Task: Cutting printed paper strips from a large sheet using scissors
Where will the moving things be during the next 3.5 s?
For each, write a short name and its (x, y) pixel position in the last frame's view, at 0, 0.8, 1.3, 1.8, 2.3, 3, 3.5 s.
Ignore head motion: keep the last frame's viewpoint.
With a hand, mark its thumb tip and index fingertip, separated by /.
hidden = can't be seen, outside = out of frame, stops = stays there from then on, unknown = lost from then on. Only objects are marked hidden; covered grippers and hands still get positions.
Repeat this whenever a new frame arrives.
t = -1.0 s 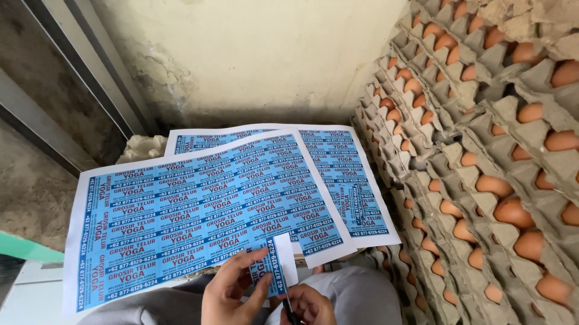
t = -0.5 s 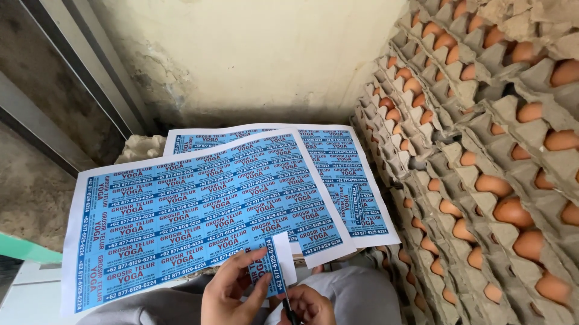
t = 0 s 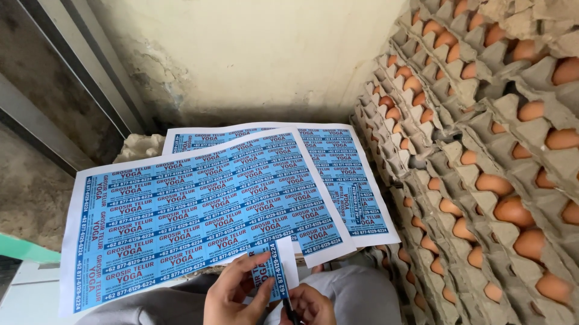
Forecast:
small blue printed label: (273, 270) (274, 274) (275, 278) (274, 279) stops
left hand: (274, 280)/(269, 255) (274, 285)/(270, 261) (276, 288)/(274, 263) (276, 289)/(275, 266) (278, 295)/(275, 270) stops
right hand: (284, 295)/(282, 297) (279, 307)/(284, 299) (282, 304)/(279, 285) (279, 309)/(278, 289) (284, 294)/(279, 288) (290, 289)/(280, 285) (285, 294)/(280, 289)

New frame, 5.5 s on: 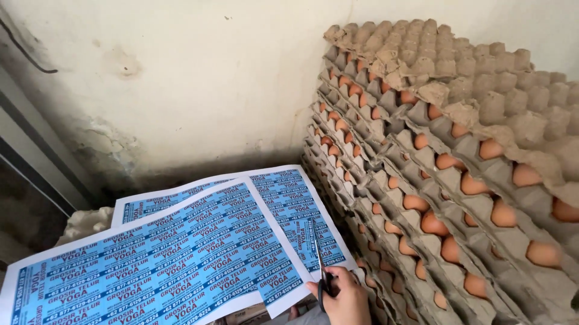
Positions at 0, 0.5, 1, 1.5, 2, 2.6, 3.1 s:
black-handled scissors: (322, 274) (321, 267) (324, 272) (326, 275) (328, 272) (315, 257) (332, 244)
right hand: (309, 286)/(325, 271) (307, 276)/(316, 261) (310, 282)/(316, 268) (312, 286)/(317, 271) (314, 279)/(319, 265) (306, 272)/(305, 256) (316, 257)/(319, 242)

